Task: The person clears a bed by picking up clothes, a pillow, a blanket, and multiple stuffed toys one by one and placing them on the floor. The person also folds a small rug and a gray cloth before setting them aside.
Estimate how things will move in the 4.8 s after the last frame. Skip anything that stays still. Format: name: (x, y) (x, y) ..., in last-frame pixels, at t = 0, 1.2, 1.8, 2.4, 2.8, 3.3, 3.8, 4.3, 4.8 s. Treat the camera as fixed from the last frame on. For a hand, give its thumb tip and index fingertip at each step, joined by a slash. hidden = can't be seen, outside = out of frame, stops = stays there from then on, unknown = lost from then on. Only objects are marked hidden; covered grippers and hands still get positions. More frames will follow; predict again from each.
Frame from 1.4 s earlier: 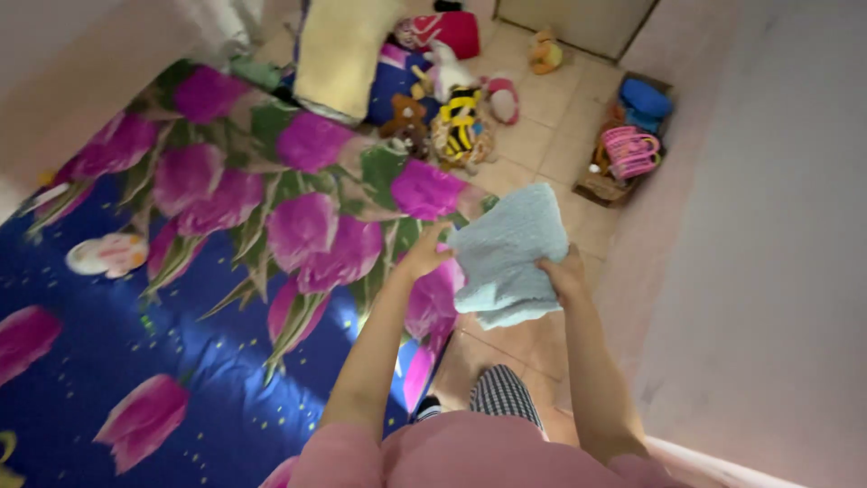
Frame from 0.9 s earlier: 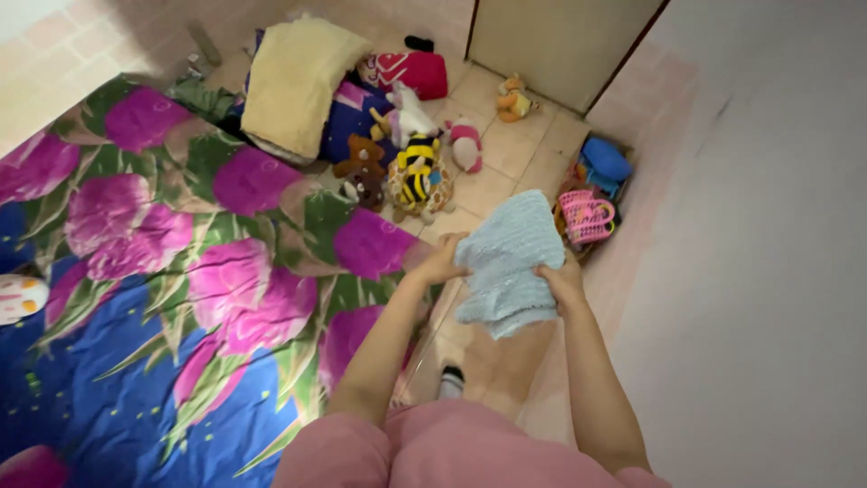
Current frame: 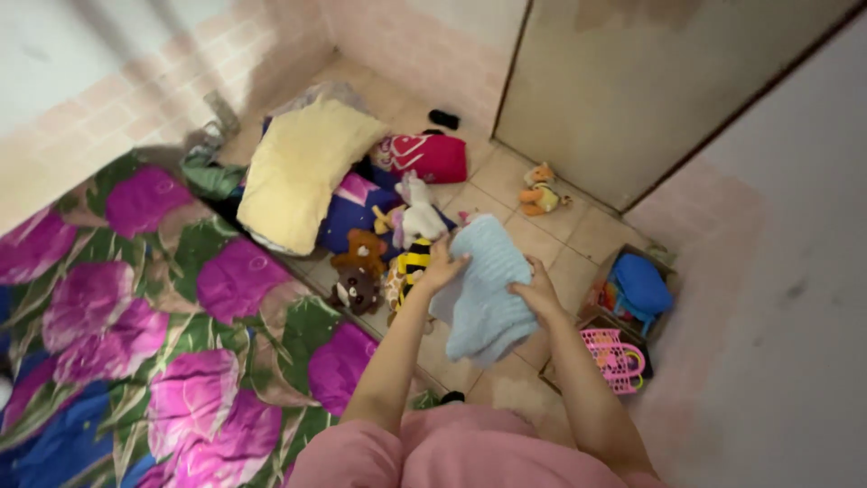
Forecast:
light blue-gray folded cloth: (485, 289) (481, 143) (481, 143) hidden hidden hidden hidden hidden hidden
left hand: (471, 256)/(454, 229) (429, 204)/(406, 209) (391, 358)/(365, 383) outside outside outside outside outside outside
right hand: (510, 286)/(524, 255) (469, 141)/(457, 128) (391, 244)/(374, 239) (268, 470)/(247, 469) outside outside outside outside outside

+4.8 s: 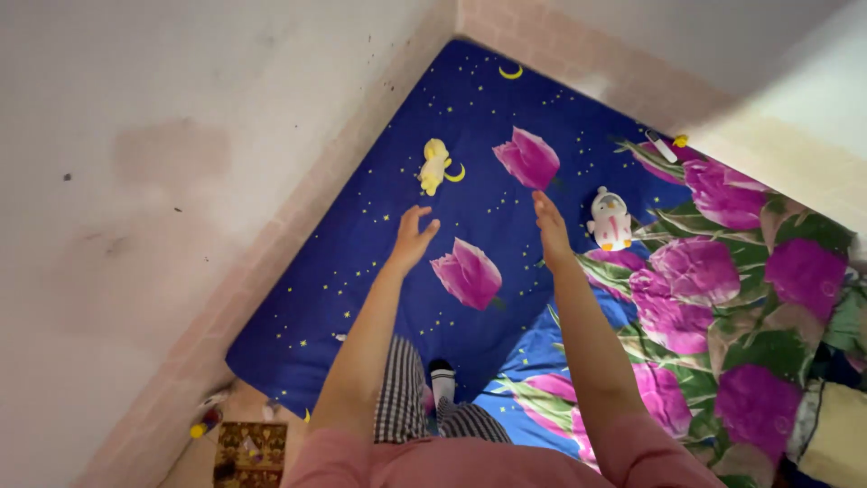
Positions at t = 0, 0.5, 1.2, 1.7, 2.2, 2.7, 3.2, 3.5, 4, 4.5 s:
pale yellow plush toy: (433, 167) (433, 167) (433, 167) (442, 175) (450, 142) (476, 118) (526, 161) (565, 216) (686, 314) (861, 413)
left hand: (436, 225)/(427, 211) (437, 161)/(427, 149) (440, 148)/(429, 144) (454, 152)/(444, 156) (452, 111)/(441, 104) (474, 89)/(459, 75) (530, 133)/(519, 113) (578, 193)/(585, 168) (706, 292)/(706, 289) outside/(855, 388)
right hand: (541, 204)/(538, 194) (494, 150)/(497, 143) (464, 134)/(471, 136) (450, 155)/(450, 157) (457, 120)/(463, 114) (490, 91)/(506, 84) (552, 142)/(551, 143) (604, 215)/(607, 210) (733, 333)/(735, 324) outside

